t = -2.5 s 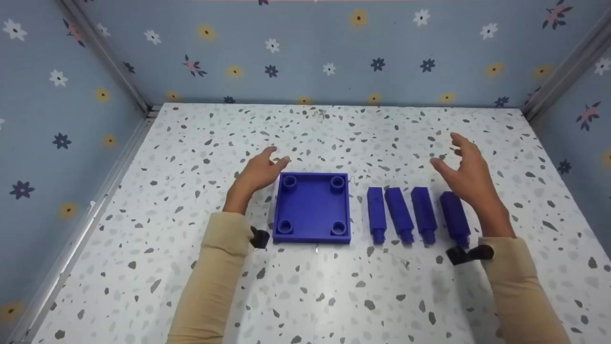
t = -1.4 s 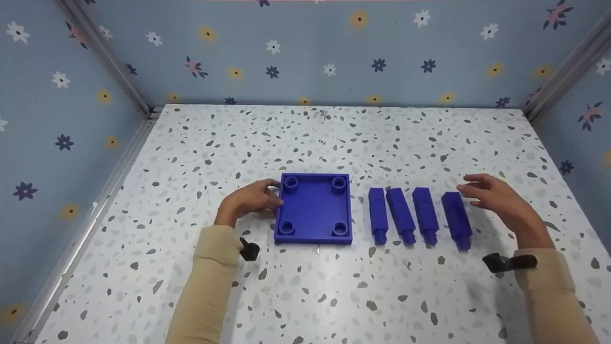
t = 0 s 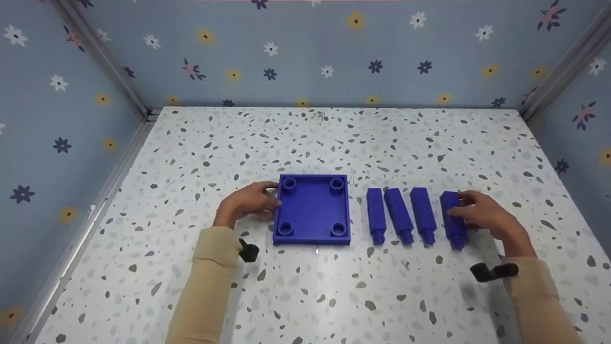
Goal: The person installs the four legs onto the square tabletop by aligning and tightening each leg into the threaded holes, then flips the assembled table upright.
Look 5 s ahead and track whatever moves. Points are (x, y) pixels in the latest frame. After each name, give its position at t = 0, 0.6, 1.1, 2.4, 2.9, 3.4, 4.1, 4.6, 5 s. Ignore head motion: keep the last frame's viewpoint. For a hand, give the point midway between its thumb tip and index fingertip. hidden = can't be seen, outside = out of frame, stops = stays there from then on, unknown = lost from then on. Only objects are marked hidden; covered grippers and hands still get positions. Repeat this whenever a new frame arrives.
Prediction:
blue square table leg: (453, 219) (457, 217) (453, 208) (408, 184) (384, 178) (364, 169) (337, 167) (322, 167) (312, 166)
right hand: (446, 199) (451, 196) (449, 188) (408, 161) (385, 152) (364, 146) (337, 148) (321, 150) unknown

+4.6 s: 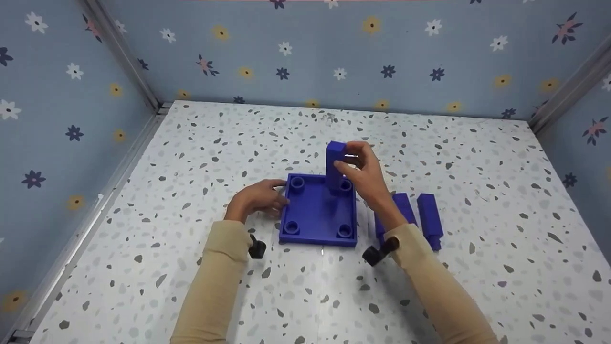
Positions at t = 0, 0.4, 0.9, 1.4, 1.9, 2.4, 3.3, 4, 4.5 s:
blue square table leg: (334, 167) (324, 166) (311, 164) (307, 163) (299, 163) (296, 168) stops

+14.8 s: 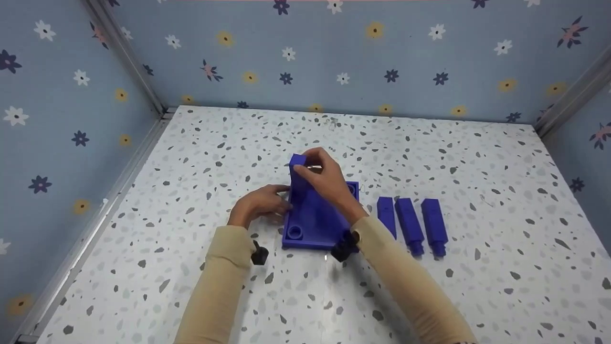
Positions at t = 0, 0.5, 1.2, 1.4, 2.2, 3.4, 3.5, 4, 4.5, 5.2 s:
right hand: (292, 158) (293, 154) (290, 152) (290, 154) (293, 157) (292, 157) (292, 157) (302, 155) (328, 163) (358, 181)

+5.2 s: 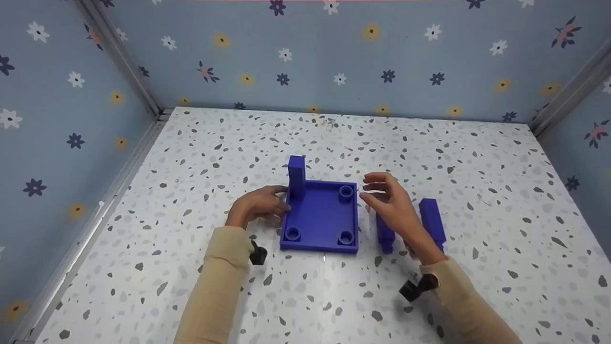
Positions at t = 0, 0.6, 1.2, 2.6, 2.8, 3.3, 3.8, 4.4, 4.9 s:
blue square table leg: (433, 224) (433, 224) (433, 224) (433, 224) (432, 226) (435, 226) (432, 222) (422, 213) (397, 207)
right hand: (356, 181) (380, 191) (405, 190) (426, 202) (425, 204) (429, 204) (431, 202) (420, 193) (396, 183)

